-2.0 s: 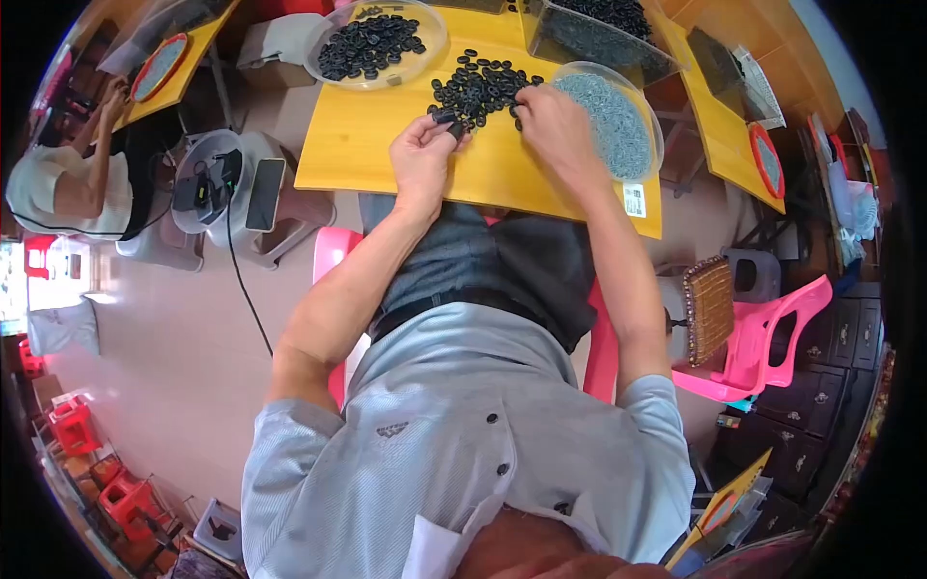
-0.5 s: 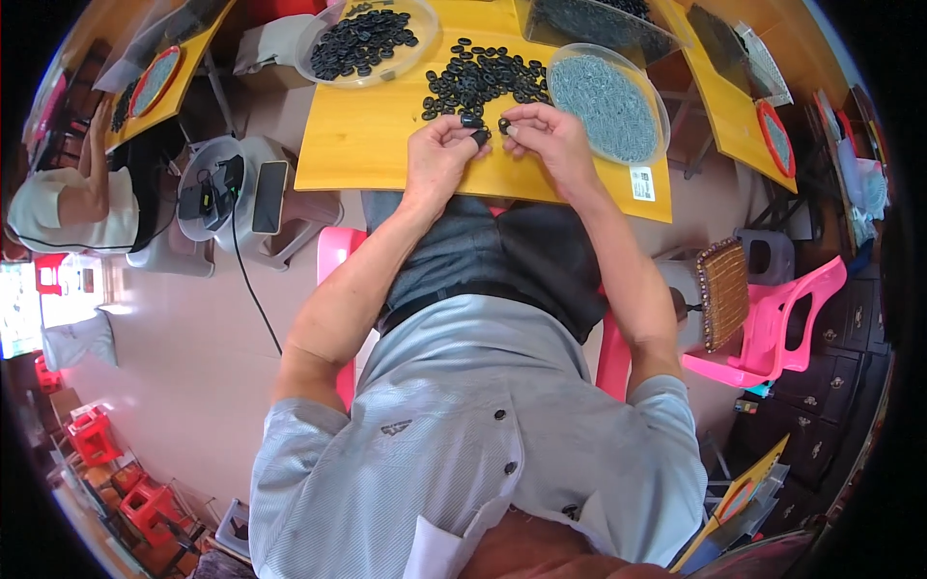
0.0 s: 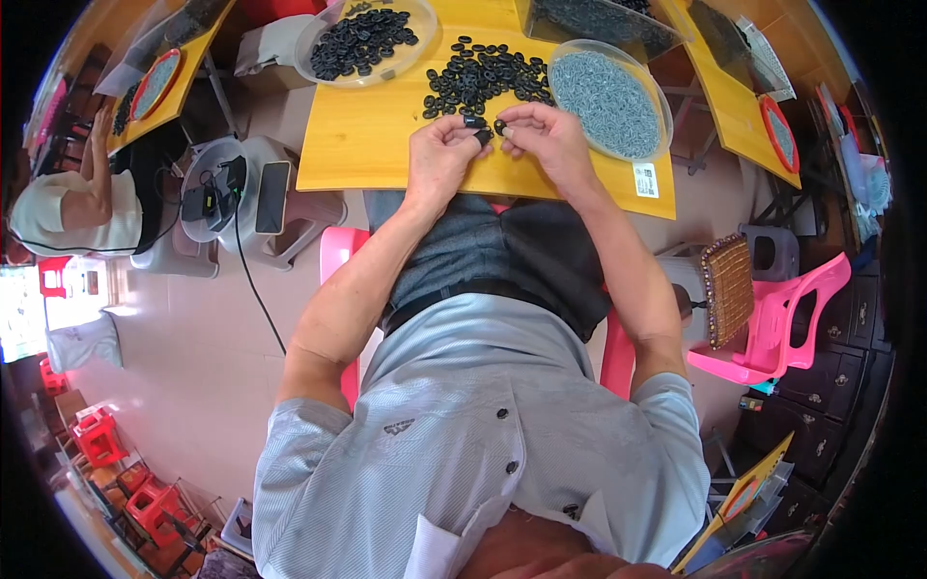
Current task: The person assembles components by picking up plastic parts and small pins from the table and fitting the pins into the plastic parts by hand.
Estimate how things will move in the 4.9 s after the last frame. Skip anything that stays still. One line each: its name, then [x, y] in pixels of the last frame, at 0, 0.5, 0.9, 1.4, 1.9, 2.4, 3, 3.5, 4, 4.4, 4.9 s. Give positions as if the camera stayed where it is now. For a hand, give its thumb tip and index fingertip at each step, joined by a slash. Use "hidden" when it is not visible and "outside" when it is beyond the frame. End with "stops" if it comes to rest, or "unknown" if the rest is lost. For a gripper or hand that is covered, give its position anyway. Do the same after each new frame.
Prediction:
black oval plastic part: [500, 127] [495, 126] [495, 126] [495, 128] [496, 128] [495, 131] [501, 146] [502, 153] [507, 159] [525, 155] hidden
right hand: [509, 129]/[502, 117] [506, 132]/[498, 120] [504, 132]/[498, 121] [505, 132]/[498, 121] [507, 131]/[500, 122] [508, 135]/[498, 126] [514, 138]/[511, 134] [512, 147]/[516, 142] [512, 153]/[517, 149] [534, 147]/[533, 146] [498, 85]/[488, 82]

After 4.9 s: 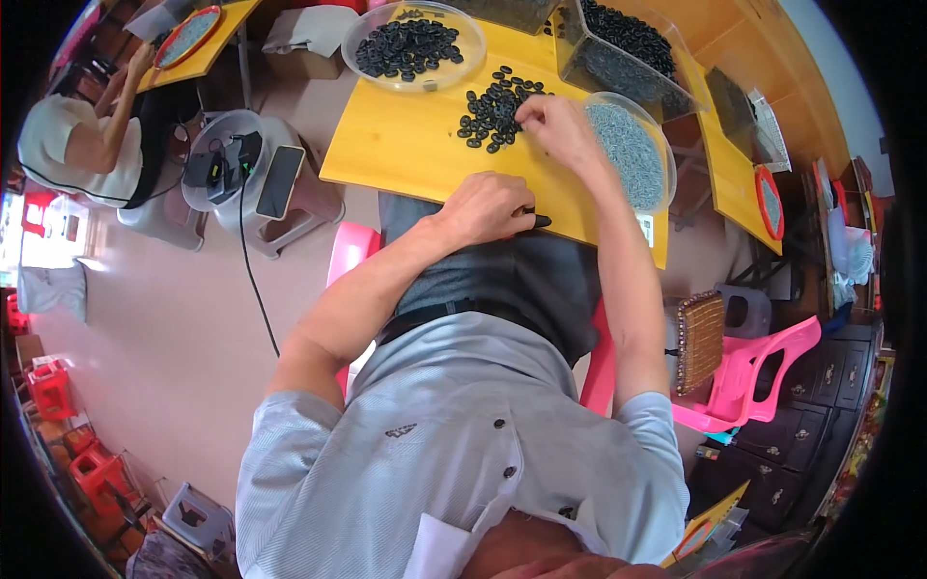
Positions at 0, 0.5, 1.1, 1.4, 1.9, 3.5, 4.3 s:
black oval plastic part: hidden [525, 136] [519, 168] [521, 168] [515, 165] [523, 170] [525, 178]
left hand: [531, 217]/[522, 208] [529, 215]/[522, 208] [511, 167]/[516, 164] [509, 172]/[514, 166] [506, 169]/[508, 159] [509, 176]/[518, 163] [511, 182]/[516, 170]
right hand: [532, 119]/[523, 114] [541, 136]/[533, 129] [533, 172]/[527, 170] [536, 169]/[527, 169] [637, 164]/[635, 156] [544, 179]/[547, 174] [538, 182]/[540, 177]

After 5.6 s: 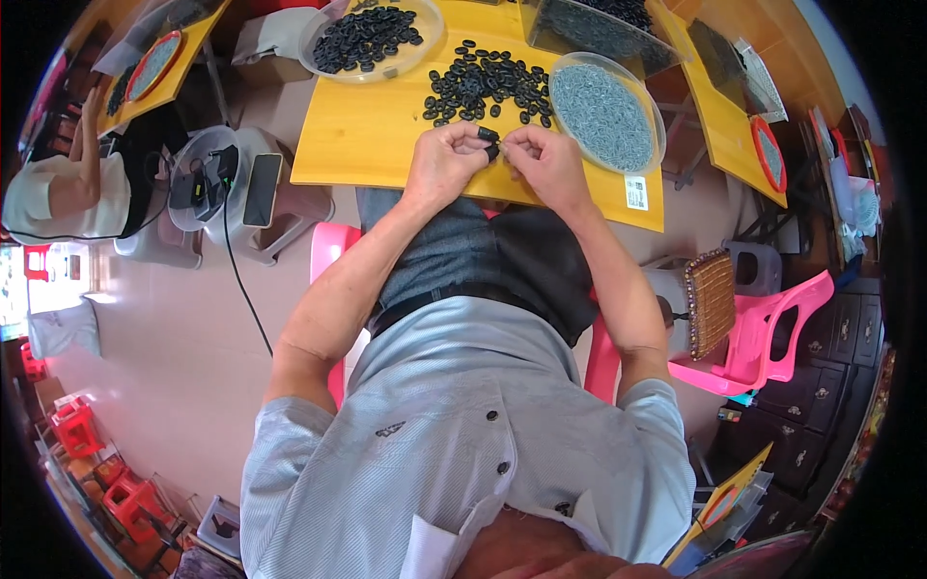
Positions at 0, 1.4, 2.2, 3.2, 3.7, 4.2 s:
black oval plastic part: hidden [504, 128] [492, 131] [491, 132] [496, 155] [498, 159]
left hand: [485, 153]/[485, 140] [476, 132]/[478, 123] [474, 136]/[478, 131] [478, 141]/[480, 131] [481, 166]/[492, 146] [485, 170]/[486, 156]
right hand: [507, 146]/[506, 148] [515, 131]/[510, 121] [505, 136]/[498, 127] [501, 135]/[496, 127] [507, 150]/[509, 143] [507, 154]/[510, 147]

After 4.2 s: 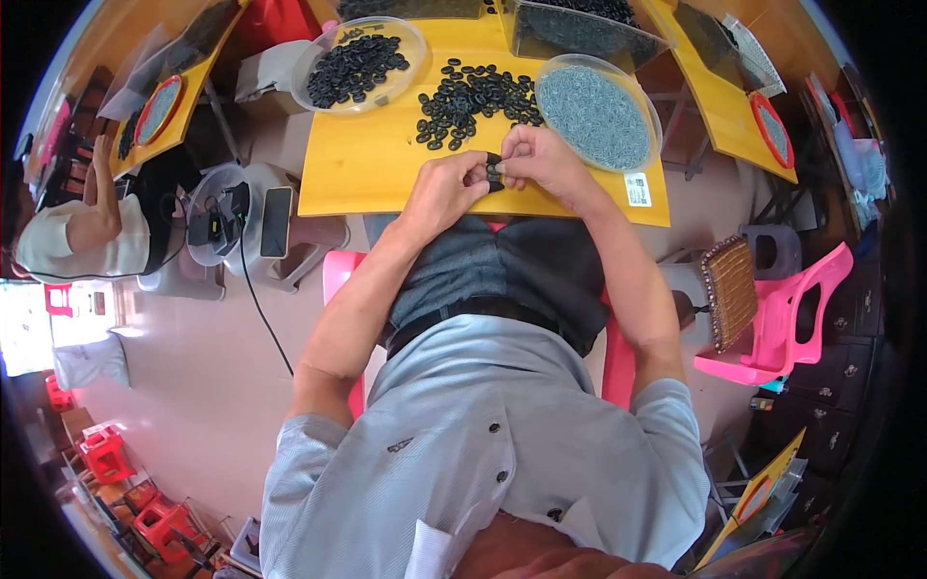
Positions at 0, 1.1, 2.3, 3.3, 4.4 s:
left hand: [483, 184]/[482, 170] [484, 180]/[482, 169] [513, 205]/[496, 200] [370, 358]/[375, 369] [380, 333]/[383, 344]
right hand: [502, 166]/[504, 159] [503, 171]/[507, 163] [463, 82]/[458, 72] [559, 279]/[551, 266] [582, 194]/[587, 174]

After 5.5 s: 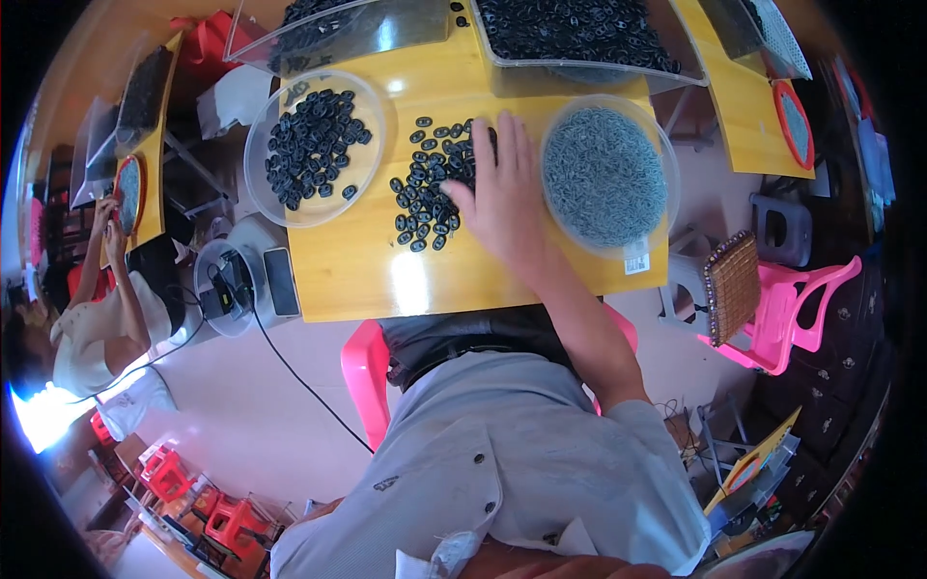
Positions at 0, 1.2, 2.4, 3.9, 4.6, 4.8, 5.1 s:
black oval plastic part: hidden [515, 240] [497, 239] [512, 293] stops
left hand: [383, 369]/[386, 373] [355, 379]/[361, 380] [525, 355]/[533, 339] [501, 287]/[509, 287] stops
right hand: [452, 186]/[485, 125] [529, 256]/[528, 244] [498, 227]/[494, 218] [518, 300]/[521, 292] stops

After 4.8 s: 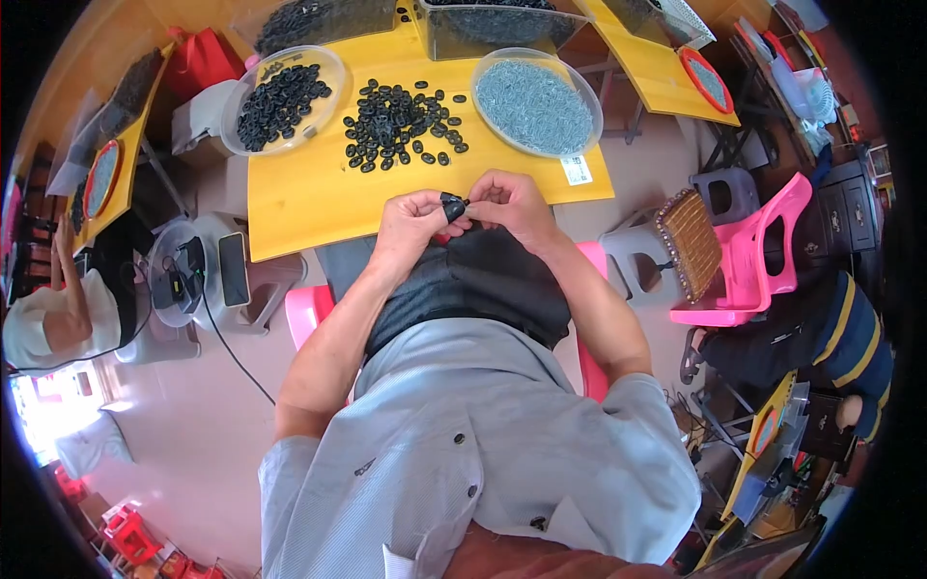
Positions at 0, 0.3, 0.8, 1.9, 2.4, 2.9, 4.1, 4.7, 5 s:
black oval plastic part: [461, 207] [458, 206] [460, 204] [352, 153] [358, 155] [377, 162] [392, 168] stops
left hand: [453, 204]/[459, 207] [450, 203]/[458, 206] [451, 205]/[459, 200] [345, 164]/[344, 157] [351, 164]/[353, 159] [370, 168]/[371, 164] [385, 175]/[386, 168] stops
right hand: [468, 210]/[471, 203] [467, 208]/[468, 200] [470, 206]/[467, 205] [509, 126]/[507, 116] [446, 147]/[447, 134] [565, 120]/[562, 118] [551, 122]/[548, 117] [549, 125]/[550, 122] [556, 112]/[553, 106]

